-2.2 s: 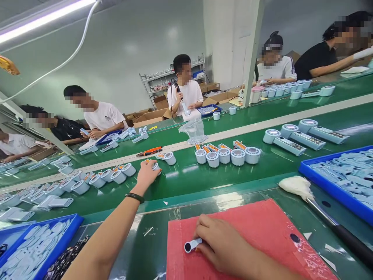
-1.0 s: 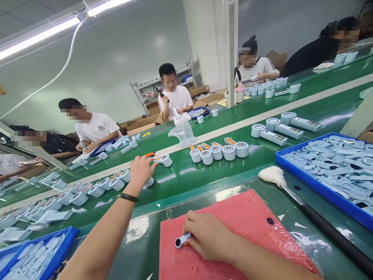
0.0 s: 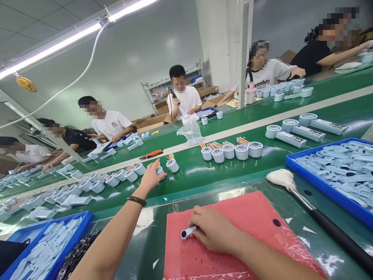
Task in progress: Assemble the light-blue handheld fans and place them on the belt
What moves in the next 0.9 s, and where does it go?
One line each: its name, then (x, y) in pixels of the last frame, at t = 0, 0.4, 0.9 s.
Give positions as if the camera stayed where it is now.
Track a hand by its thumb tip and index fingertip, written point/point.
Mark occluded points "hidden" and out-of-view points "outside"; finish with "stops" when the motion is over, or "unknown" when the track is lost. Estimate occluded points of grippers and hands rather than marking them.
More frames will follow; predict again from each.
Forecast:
light-blue fan with orange battery: (159, 170) (165, 166) (166, 168)
left hand: (164, 173)/(159, 160) (169, 169)/(167, 164) (146, 165)/(136, 164)

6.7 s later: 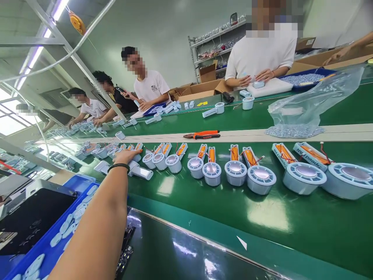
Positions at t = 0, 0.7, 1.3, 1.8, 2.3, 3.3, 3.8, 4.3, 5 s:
light-blue fan with black panel: (139, 170) (139, 170) (165, 204) outside hidden hidden hidden outside hidden

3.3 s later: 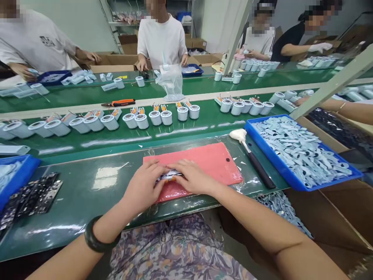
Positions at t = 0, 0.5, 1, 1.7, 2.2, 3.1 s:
light-blue handle cover with black dot: (172, 174) (169, 174) (166, 139) (203, 120) (207, 112) (207, 112)
light-blue fan with black panel: (168, 177) (165, 176) (164, 140) (202, 120) (203, 114) (203, 114)
left hand: (164, 177)/(169, 174) (160, 178)/(165, 170) (158, 143)/(163, 140) (196, 126)/(197, 124) (218, 152)/(226, 150) (213, 157)/(222, 157)
right hand: (172, 178)/(165, 169) (173, 175)/(166, 167) (196, 167)/(192, 154) (220, 140)/(220, 126) (234, 99)/(245, 94) (215, 105)/(226, 100)

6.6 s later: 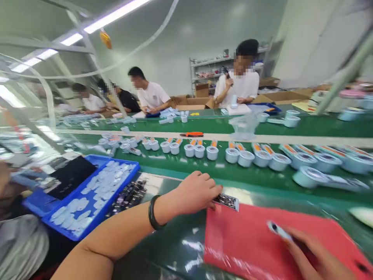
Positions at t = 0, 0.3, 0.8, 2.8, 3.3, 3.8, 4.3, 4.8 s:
light-blue fan with black panel: (220, 200) (234, 220) (230, 219) (207, 161) stops
light-blue handle cover with black dot: (279, 231) (269, 226) (238, 221) (214, 160) stops
light-blue fan with black panel: hidden (142, 153) (142, 153) hidden hidden hidden (269, 241) (272, 243)
light-blue handle cover with black dot: hidden hidden hidden hidden hidden (280, 223) (263, 235) (260, 237)
left hand: (208, 206)/(214, 188) (235, 227)/(239, 212) (238, 221)/(242, 225) unknown
right hand: (286, 239)/(279, 230) (282, 237)/(271, 228) (251, 224)/(245, 226) unknown

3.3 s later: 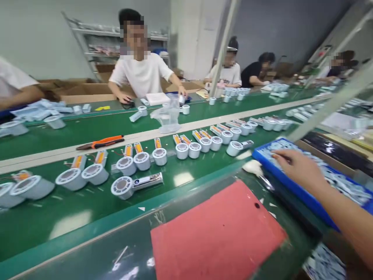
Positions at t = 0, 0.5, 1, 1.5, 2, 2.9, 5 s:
light-blue handle cover with black dot: hidden (242, 233) outside outside outside outside hidden

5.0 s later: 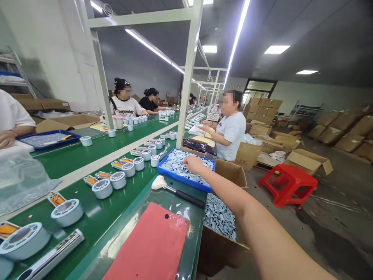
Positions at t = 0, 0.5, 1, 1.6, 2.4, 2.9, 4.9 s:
light-blue handle cover with black dot: hidden (166, 212) (161, 228) (139, 263) outside outside hidden
right hand: (183, 167)/(185, 164) (170, 206)/(164, 207) (169, 222)/(157, 221) (146, 262)/(134, 257) outside outside unknown

